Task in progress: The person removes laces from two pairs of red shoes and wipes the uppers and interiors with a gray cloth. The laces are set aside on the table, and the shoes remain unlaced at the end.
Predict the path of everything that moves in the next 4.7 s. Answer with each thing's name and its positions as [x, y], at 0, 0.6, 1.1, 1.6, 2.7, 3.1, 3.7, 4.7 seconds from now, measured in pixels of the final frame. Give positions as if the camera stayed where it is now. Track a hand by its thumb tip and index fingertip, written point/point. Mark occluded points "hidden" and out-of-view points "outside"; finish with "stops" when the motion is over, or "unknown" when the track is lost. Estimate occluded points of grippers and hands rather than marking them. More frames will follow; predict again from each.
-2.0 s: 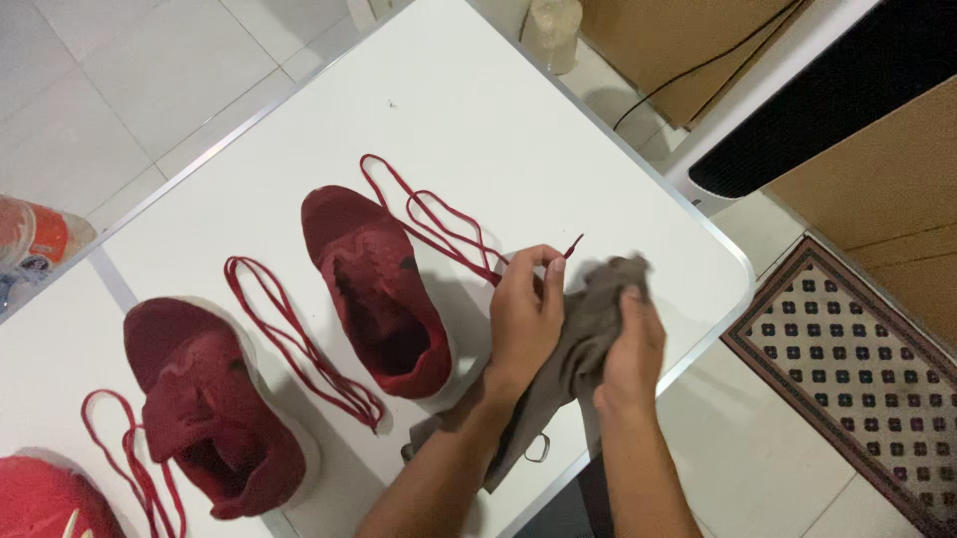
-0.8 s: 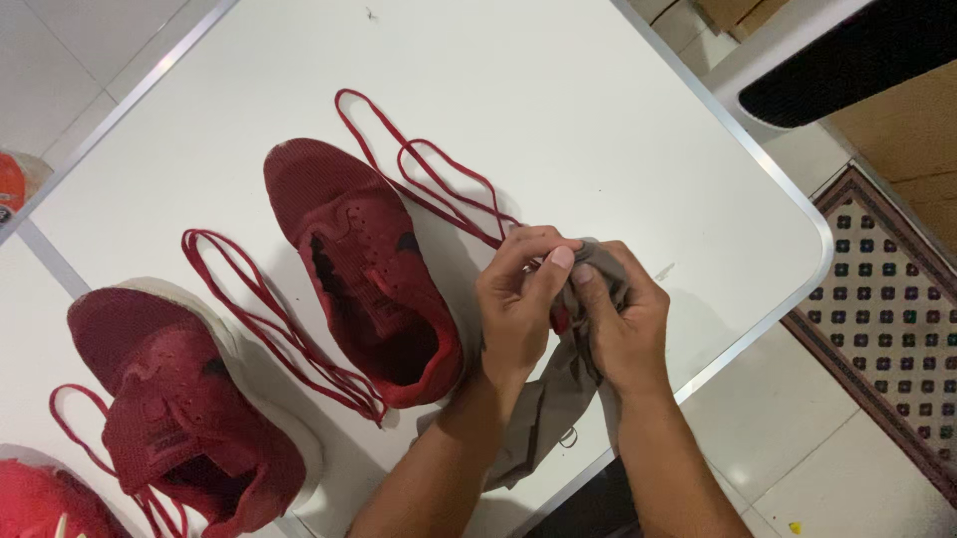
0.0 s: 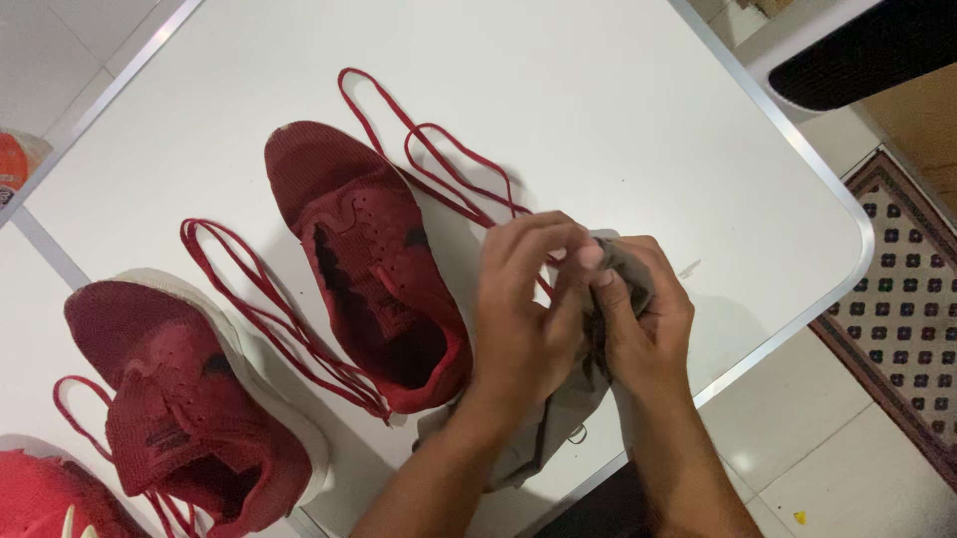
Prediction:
gray cloth: [576, 381] [670, 324] [570, 383] [542, 406] [519, 414] [519, 419] [472, 471] outside
dark red shoelace: [446, 172] [495, 184] [526, 191] [516, 175] [444, 159] [440, 161] [429, 185] [429, 185]
left hand: [580, 260]/[580, 249] [558, 273]/[557, 256] [498, 192]/[481, 173] [408, 80]/[413, 88] [447, 327]/[434, 290] [456, 326]/[451, 296] [428, 344]/[440, 322] outside
right hand: [601, 265]/[591, 253] [781, 305]/[766, 261] [620, 275]/[645, 273] [574, 291]/[588, 282] [573, 322]/[555, 306] [587, 339]/[554, 328] [527, 426]/[504, 401] [341, 529]/[341, 505]

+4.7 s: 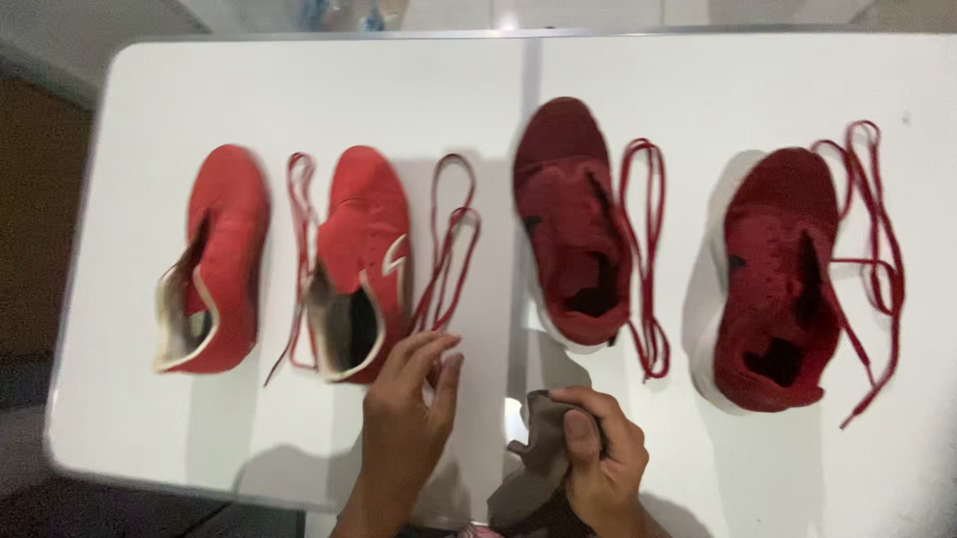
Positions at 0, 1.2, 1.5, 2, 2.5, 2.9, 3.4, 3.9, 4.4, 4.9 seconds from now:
gray cloth: [538, 456] [503, 487] [509, 471] [477, 492] [484, 493] [485, 487] [475, 489] [480, 494] [475, 507] [470, 520]
bright red shoelace: [446, 254] [434, 300] [419, 309] [424, 315] [419, 324] [407, 324] [413, 304] [419, 308] [415, 357] [419, 368]
left hand: [455, 360]/[451, 337] [417, 377]/[412, 364] [396, 387]/[399, 378] [437, 403]/[425, 409] [422, 409]/[414, 400] [420, 392]/[421, 374] [425, 381]/[433, 372] [443, 389]/[453, 375] [363, 346]/[383, 341] [382, 382]/[423, 368]
right hand: [574, 413]/[563, 396] [520, 421]/[509, 406] [554, 387]/[511, 391] [458, 407]/[453, 389] [475, 383]/[473, 371] [536, 382]/[500, 351] [462, 402]/[449, 392] [465, 388]/[459, 383] [450, 414]/[445, 408] [461, 421]/[457, 410]

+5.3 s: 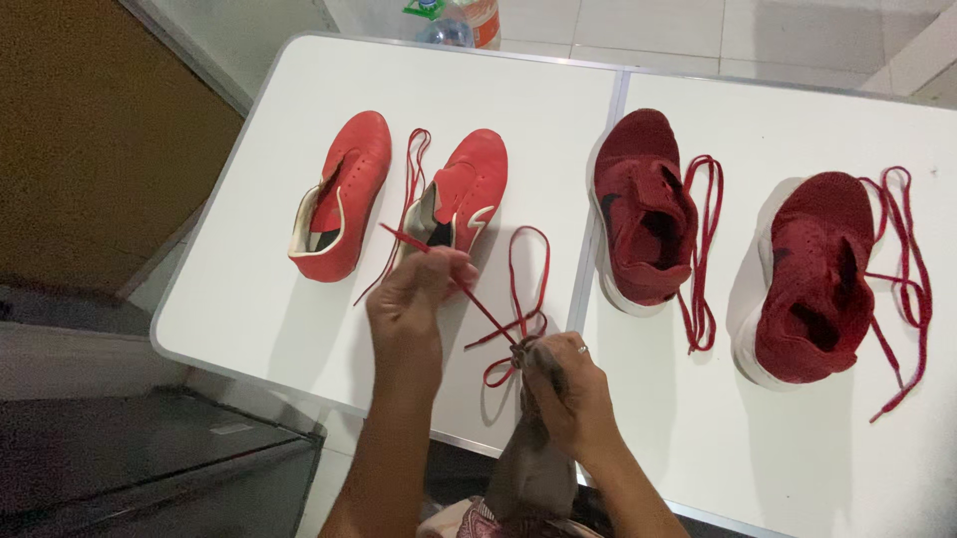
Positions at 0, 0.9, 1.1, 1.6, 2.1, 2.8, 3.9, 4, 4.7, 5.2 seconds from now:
gray cloth: [535, 441] [563, 414] [567, 413] [568, 410] [566, 410] [558, 407] [563, 403] [563, 399] stops
bright red shoelace: [516, 314] [526, 352] [525, 341] [530, 345] [521, 330] [525, 371] [501, 332] [501, 333] [501, 325] [516, 363]
left hand: [439, 259]/[465, 265] [543, 313]/[555, 296] [521, 282]/[531, 266] [520, 308]/[514, 243] [499, 250]/[506, 235] [527, 297]/[537, 281] [496, 252]/[506, 234] [499, 251]/[508, 231] [499, 240]/[508, 222] [535, 286]/[544, 264]
right hand: [531, 362]/[529, 355] [577, 337]/[560, 340] [576, 335]/[559, 338] [575, 324]/[557, 323] [566, 326]/[552, 337] [561, 322]/[547, 328] [553, 330]/[538, 335] [556, 325]/[542, 329] [551, 322]/[538, 331] [558, 314]/[542, 311]

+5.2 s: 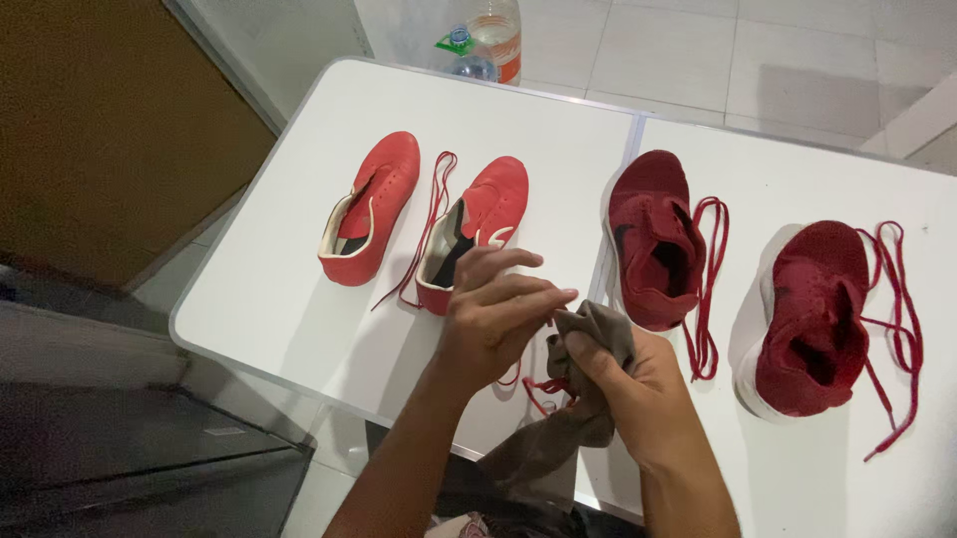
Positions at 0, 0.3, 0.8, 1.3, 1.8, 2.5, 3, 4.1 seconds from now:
bright red shoelace: [535, 381] [529, 336] [543, 371] [533, 338] [528, 357] [539, 383] [533, 376] [535, 361]
left hand: [561, 309]/[572, 290] [529, 265]/[540, 253] [552, 314]/[562, 296] [545, 300]/[550, 265] [556, 309]/[553, 293] [564, 334]/[572, 302] [559, 350]/[569, 323] [568, 336]/[575, 317]
right hand: [579, 339]/[562, 336] [573, 349]/[556, 356] [572, 341]/[555, 349] [567, 345]/[554, 358] [571, 344]/[556, 351] [574, 353]/[559, 362] [584, 351]/[565, 349] [587, 348]/[567, 347]

